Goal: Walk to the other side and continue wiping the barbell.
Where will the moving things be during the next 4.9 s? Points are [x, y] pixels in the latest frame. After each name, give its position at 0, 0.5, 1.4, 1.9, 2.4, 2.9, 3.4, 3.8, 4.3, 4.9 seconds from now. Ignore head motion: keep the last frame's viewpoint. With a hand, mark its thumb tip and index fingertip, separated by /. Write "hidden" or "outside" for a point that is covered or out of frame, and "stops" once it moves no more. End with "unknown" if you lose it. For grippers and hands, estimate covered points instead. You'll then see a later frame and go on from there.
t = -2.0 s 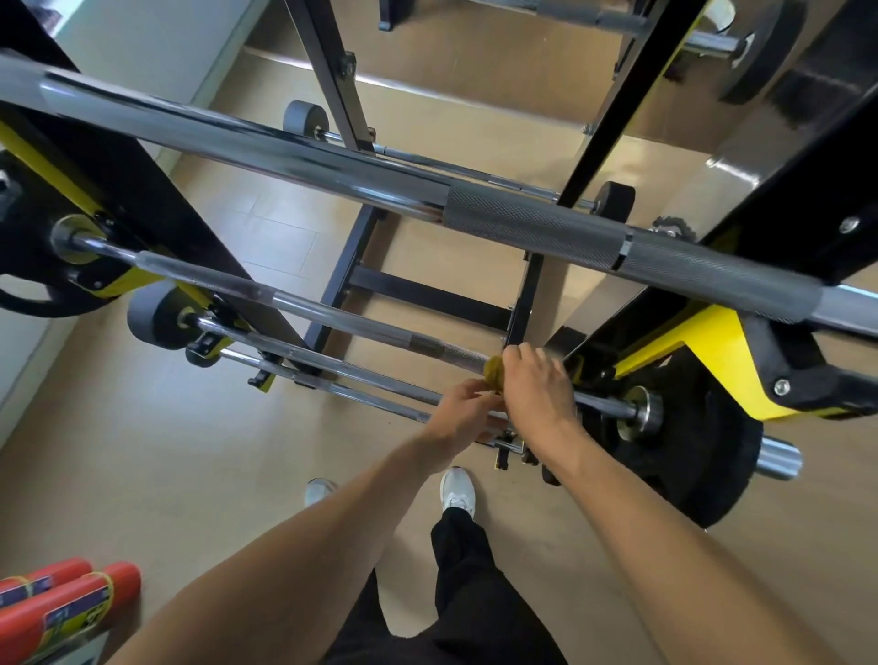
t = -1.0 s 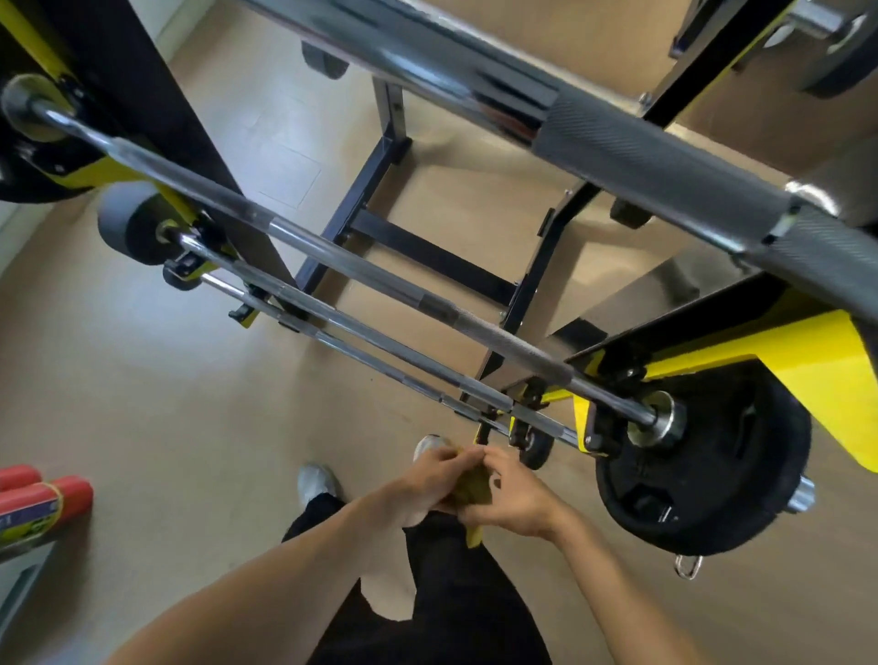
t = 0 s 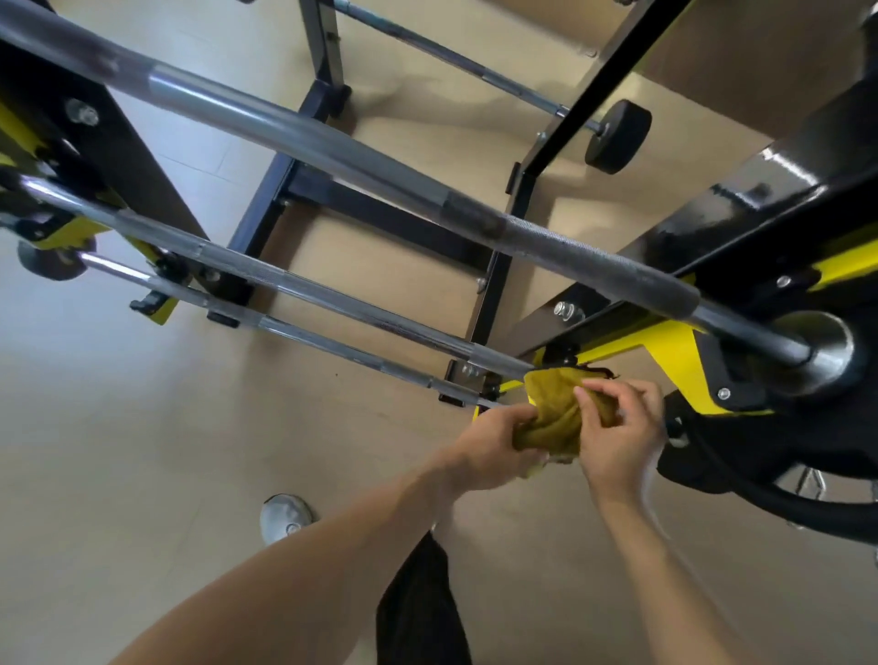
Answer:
yellow and gray cleaning cloth: [560, 410] [504, 370] [412, 336] [320, 298] [262, 279] [142, 235] [16, 198] [78, 202] [127, 295] [174, 320]
left hand: [547, 452]/[546, 428] [505, 400]/[491, 340] [427, 390]/[423, 348] [343, 354]/[313, 312] [275, 320]/[251, 289] [159, 279]/[141, 244] [28, 240]/[44, 212] [16, 257]/outside [139, 292]/[149, 284] [157, 326]/[164, 334]
right hand: [584, 387]/[591, 380] [498, 390]/[505, 345] [395, 350]/[414, 331] [303, 312]/[325, 292] [246, 294]/[264, 271] [126, 244]/[141, 218] outside [14, 243]/[7, 219] [129, 315]/[109, 281] [203, 290]/[205, 282]

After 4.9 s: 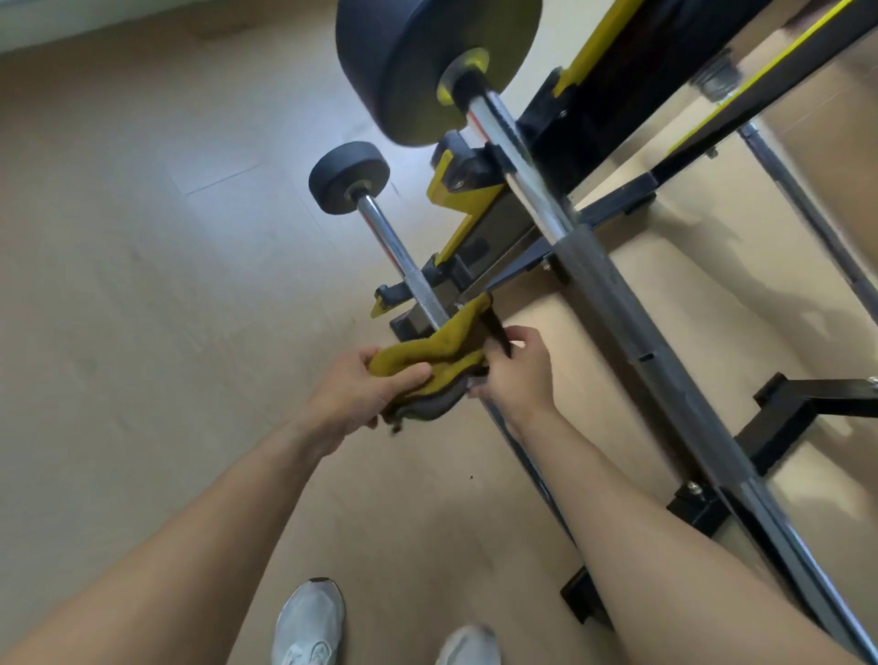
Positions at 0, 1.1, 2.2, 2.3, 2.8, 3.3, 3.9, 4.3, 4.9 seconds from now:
yellow and gray cleaning cloth: [439, 359] [390, 284] [454, 402] [459, 395] [471, 405] [538, 532] [631, 628] outside outside
left hand: [437, 367]/[417, 369] [393, 367]/[396, 364] [461, 328]/[471, 335] [461, 328]/[468, 334] [454, 389]/[451, 367] [518, 552]/[524, 523] [580, 625]/[573, 618] outside outside
right hand: [488, 342]/[496, 334] [418, 326]/[396, 288] [448, 371]/[460, 348] [444, 350]/[453, 333] [442, 376]/[464, 357] [516, 507]/[546, 494] [621, 628]/[639, 615] outside/[683, 650] outside

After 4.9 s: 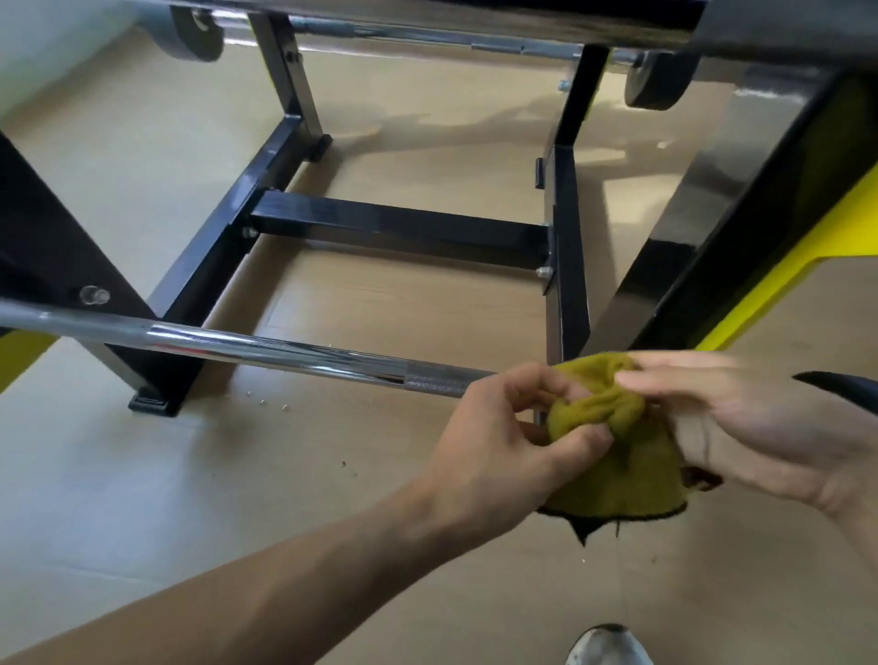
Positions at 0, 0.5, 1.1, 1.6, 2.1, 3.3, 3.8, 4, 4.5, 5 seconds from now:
yellow and gray cleaning cloth: [615, 441] [447, 413] [441, 418] [501, 426] [461, 393] [404, 376] [459, 388] [379, 385] [522, 392] [421, 340]
left hand: [606, 423]/[591, 406] [421, 479]/[395, 471] [357, 321]/[324, 358] [356, 327]/[324, 360] [352, 324]/[317, 361] [352, 326]/[328, 361] [352, 326]/[332, 354] [353, 316]/[327, 360] [346, 327]/[326, 363] [379, 317]/[351, 356]
right hand: [609, 362]/[573, 373] [425, 429]/[438, 382] [373, 418]/[411, 413] [444, 430]/[471, 414] [455, 398]/[465, 374] [376, 384]/[407, 368] [447, 340]/[490, 388] [358, 326]/[398, 380] [520, 343]/[553, 383] [414, 260]/[399, 313]

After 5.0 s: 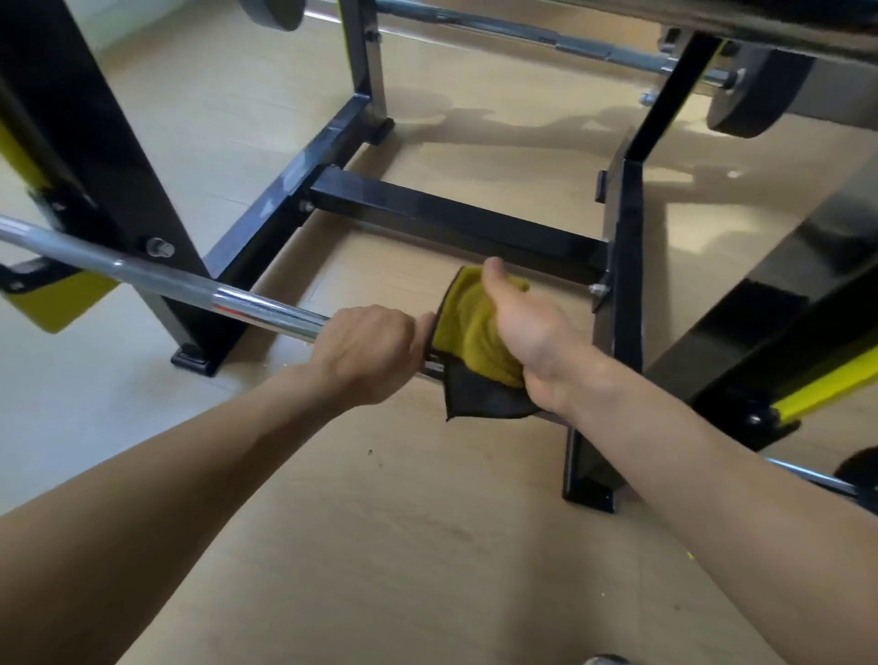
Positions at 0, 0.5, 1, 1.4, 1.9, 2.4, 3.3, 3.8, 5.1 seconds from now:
yellow and gray cleaning cloth: [480, 343] [207, 324] [128, 251] [101, 284] [147, 308] [68, 279] [184, 315] [160, 315] [129, 296]
left hand: [440, 312]/[407, 348] [232, 256]/[231, 231] [60, 233]/[77, 280] outside [14, 248]/[7, 217] [10, 243]/[14, 214] [4, 239]/[16, 215] [9, 247]/[10, 218] outside/[14, 216]
right hand: [488, 260]/[460, 312] [200, 267]/[188, 268] [121, 157]/[116, 157] [61, 282]/[100, 262] [123, 302]/[154, 291] [38, 261]/[72, 252] [150, 304]/[184, 294] [101, 300]/[126, 263] [150, 296]/[131, 256]

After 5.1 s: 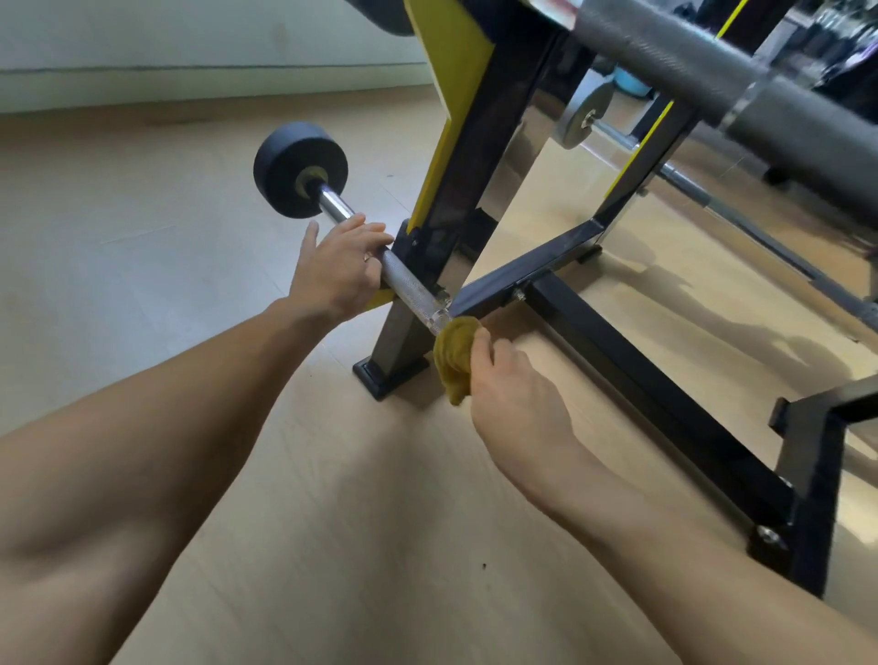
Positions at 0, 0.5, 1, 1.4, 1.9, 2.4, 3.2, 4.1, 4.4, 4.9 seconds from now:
yellow and gray cleaning cloth: [457, 357] [645, 350] outside [680, 154] [746, 156] [627, 100] [602, 110] [643, 48] [844, 159] [739, 110]
left hand: [378, 251]/[389, 235] [707, 180]/[662, 266] outside/[861, 80] outside outside outside outside outside outside outside
right hand: [477, 369]/[476, 326] [684, 337]/[617, 242] outside [633, 82]/[652, 65] [720, 115]/[751, 141] outside/[626, 1] [581, 22]/[606, 29] [650, 74]/[654, 61] [801, 177]/[872, 209] [764, 147]/[779, 130]

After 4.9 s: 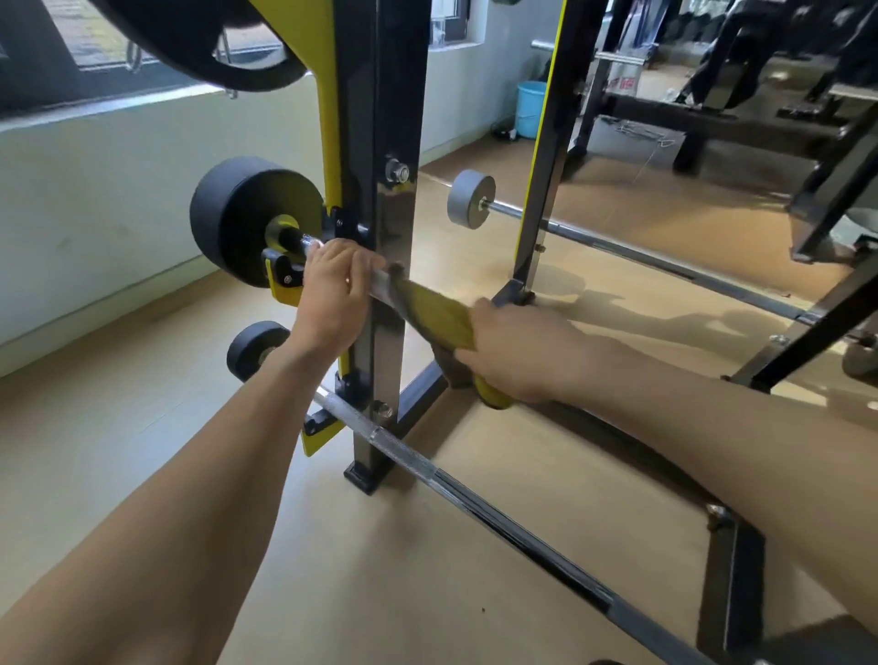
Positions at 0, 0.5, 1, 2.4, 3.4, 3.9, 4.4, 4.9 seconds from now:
yellow and gray cleaning cloth: [450, 329] [385, 334] [779, 473] outside outside hidden hidden outside
left hand: [362, 254]/[385, 268] [371, 235]/[383, 260] [753, 404]/[724, 409] outside/[851, 513] outside unknown
right hand: [464, 347]/[478, 327] [374, 297]/[377, 288] [791, 490]/[730, 432] outside outside unknown

